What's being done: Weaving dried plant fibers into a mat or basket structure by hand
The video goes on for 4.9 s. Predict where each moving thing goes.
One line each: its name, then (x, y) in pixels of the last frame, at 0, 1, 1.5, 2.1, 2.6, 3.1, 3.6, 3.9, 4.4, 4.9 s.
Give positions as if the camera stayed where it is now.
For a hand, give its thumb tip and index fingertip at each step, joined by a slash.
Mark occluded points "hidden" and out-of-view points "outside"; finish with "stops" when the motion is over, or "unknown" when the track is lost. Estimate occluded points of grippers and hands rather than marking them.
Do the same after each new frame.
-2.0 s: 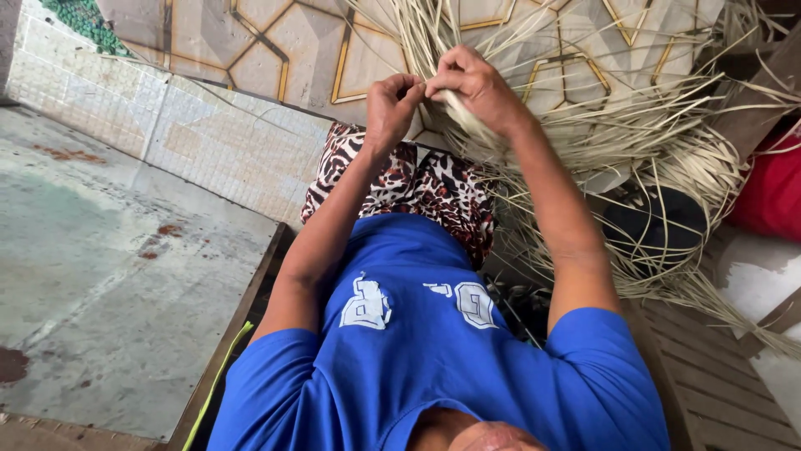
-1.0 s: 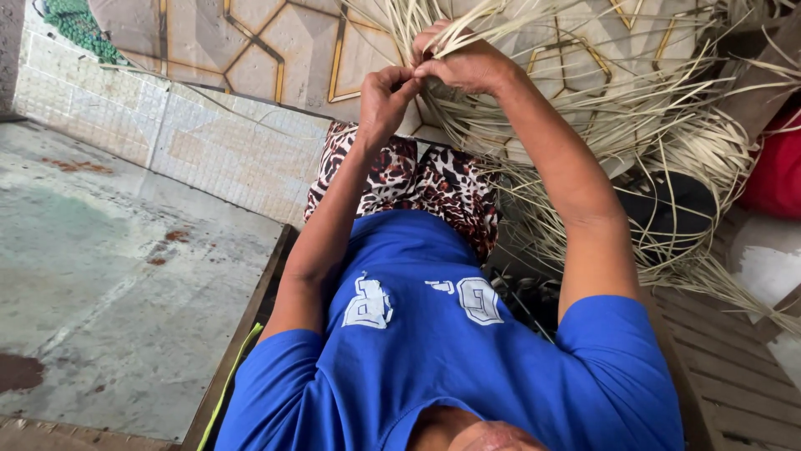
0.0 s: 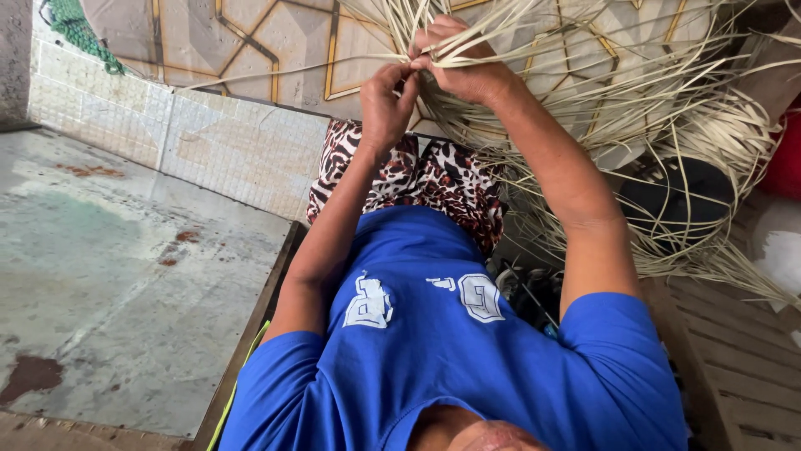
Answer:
left hand: (412, 80)/(420, 68) (417, 68)/(425, 75) (422, 76)/(426, 80) (419, 83)/(427, 82) (421, 83)/(428, 73) (422, 70)/(426, 77) (422, 71)/(427, 79) (430, 76)/(432, 81) (423, 80)/(432, 86) (441, 79)/(433, 95)
right hand: (418, 60)/(420, 58) (425, 65)/(425, 73) (433, 42)/(454, 50) (427, 64)/(430, 61) (432, 57)/(432, 60) (443, 72)/(435, 74) (439, 77)/(430, 79) (444, 54)/(436, 62) (445, 68)/(445, 61) (444, 68)/(437, 64)

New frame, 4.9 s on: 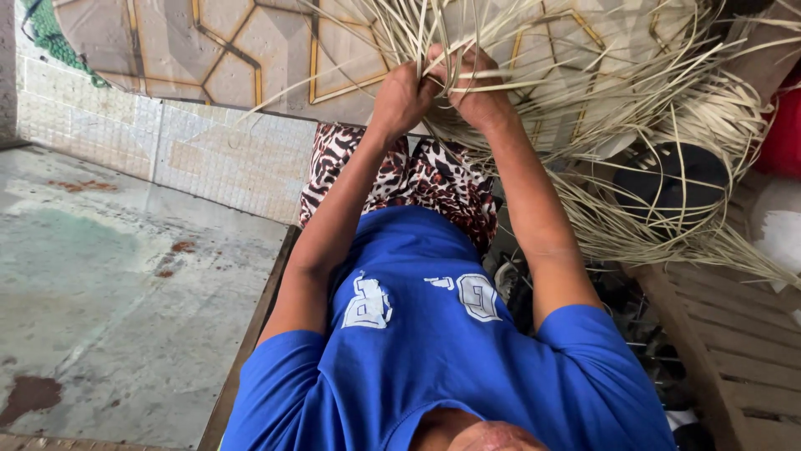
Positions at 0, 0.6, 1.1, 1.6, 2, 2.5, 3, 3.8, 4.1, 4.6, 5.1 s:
partly woven fiber mat with loose ends: (438, 85) (442, 86) (441, 88) (441, 86) (441, 87) (440, 77) (434, 82) (431, 90) (421, 91) (426, 88) (442, 82)
left hand: (433, 77)/(426, 93) (429, 77)/(433, 89) (429, 87)/(436, 94) (431, 84)/(438, 71) (429, 81)/(431, 61) (425, 73)/(431, 49) (423, 73)/(430, 60) outside outside/(305, 5) (405, 83)/(389, 101) (393, 87)/(387, 85)
right hand: (436, 66)/(428, 63) (456, 67)/(443, 68) (441, 69)/(439, 64) (448, 72)/(443, 61) (452, 96)/(456, 93) (568, 93)/(574, 94) (616, 81)/(630, 76) (443, 133)/(446, 98) (441, 130)/(447, 98) (440, 134)/(447, 102) (521, 177)/(515, 175)

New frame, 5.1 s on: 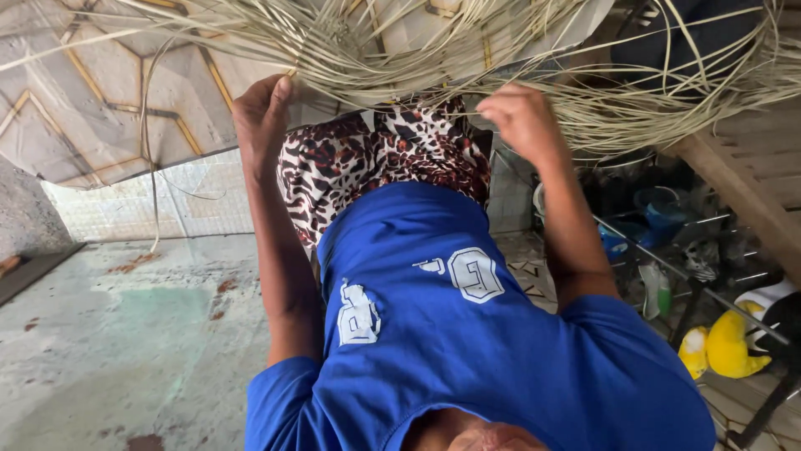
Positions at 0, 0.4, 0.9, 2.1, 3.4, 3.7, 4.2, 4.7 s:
single dried fiber strip: hidden (378, 105) (384, 106) (322, 63) (331, 44) (265, 49) (338, 46) (346, 49)
left hand: (288, 82)/(293, 79) (280, 98)/(286, 100) (310, 103)/(316, 117) (324, 65)/(316, 64) (315, 51)/(312, 59) (127, 55)/(121, 58) (333, 58)/(332, 59) (341, 61)/(333, 49)
right hand: (488, 103)/(481, 105) (462, 98)/(456, 94) (459, 103)/(461, 105) (327, 67)/(319, 73) (348, 54)/(343, 46) (385, 46)/(382, 45) (349, 62)/(342, 51) (357, 62)/(351, 55)

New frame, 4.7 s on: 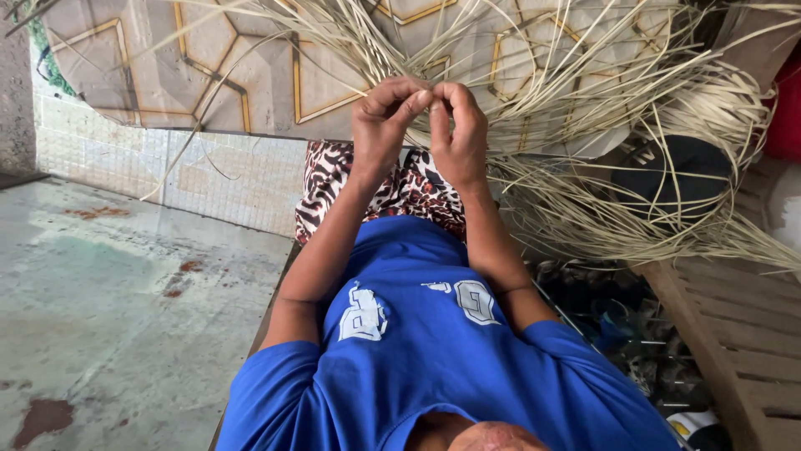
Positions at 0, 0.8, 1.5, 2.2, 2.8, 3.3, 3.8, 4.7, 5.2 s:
single dried fiber strip: (432, 91) (321, 74) (436, 100) (440, 111) (452, 80) (425, 121) (412, 126) (389, 131) (391, 136)
left hand: (426, 98)/(423, 87) (42, 91)/(47, 69) (437, 110)/(436, 117) (389, 134)/(392, 143) (343, 114)/(350, 127) (422, 129)/(425, 142) (410, 131)/(406, 141) (389, 137)/(384, 131) (374, 118)/(370, 119)
right hand: (434, 104)/(432, 97) (590, 83)/(581, 80) (445, 107)/(432, 103) (511, 64)/(498, 67) (577, 24)/(556, 26) (433, 116)/(416, 110) (416, 121)/(397, 128) (402, 128)/(386, 124) (402, 143)/(407, 144)

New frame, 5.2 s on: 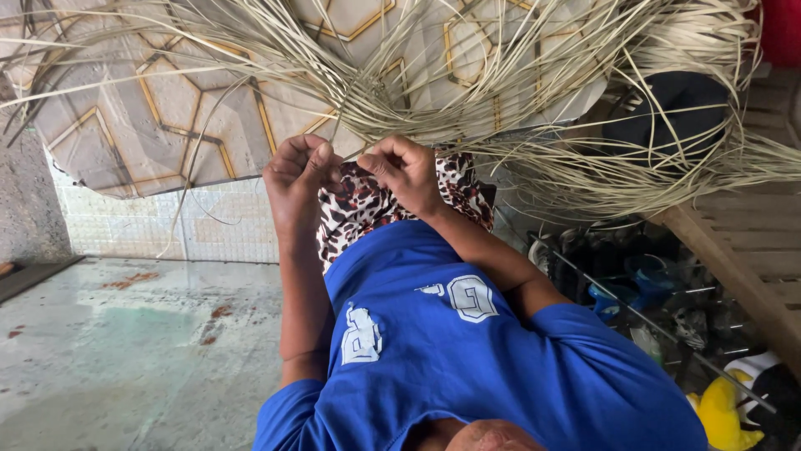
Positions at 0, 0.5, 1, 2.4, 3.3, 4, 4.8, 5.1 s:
partly woven fiber mat with loose ends: (369, 95) (369, 95) (369, 95) (365, 100) (353, 103) (359, 109) stops
single dried fiber strip: (347, 157) (340, 156) (367, 96) (343, 100) (338, 109) hidden hidden hidden
left hand: (323, 146)/(322, 146) (321, 148)/(320, 146) (175, 168)/(159, 168) (336, 117)/(343, 114) (340, 118)/(338, 113) (341, 114)/(347, 110) (344, 108)/(353, 111) (361, 116)/(355, 104)
right hand: (360, 161)/(366, 159) (346, 161)/(346, 160) (378, 90)/(380, 96) (378, 85)/(356, 79) (340, 107)/(343, 97) (345, 100)/(349, 104) (358, 99)/(354, 103) (348, 89)/(349, 90)

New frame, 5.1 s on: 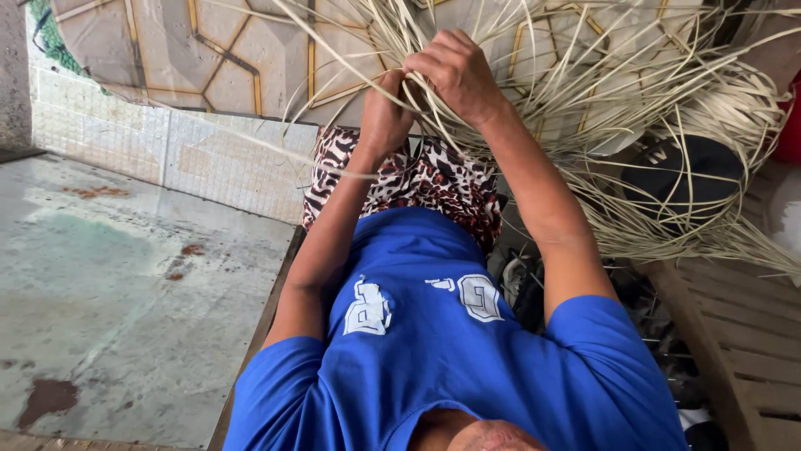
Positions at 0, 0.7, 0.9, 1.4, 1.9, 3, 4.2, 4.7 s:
left hand: (413, 97)/(412, 82) (414, 83)/(404, 68) (414, 83)/(414, 79) (413, 95)/(412, 83) (420, 88)/(416, 78) (425, 86)/(423, 80) (413, 75)/(426, 73) outside/(354, 11)
right hand: (409, 65)/(412, 67) (420, 57)/(420, 61) (425, 61)/(416, 56) (426, 63)/(418, 69) (430, 64)/(423, 70) (432, 78)/(426, 70) (385, 131)/(421, 59) (439, 120)/(433, 113)

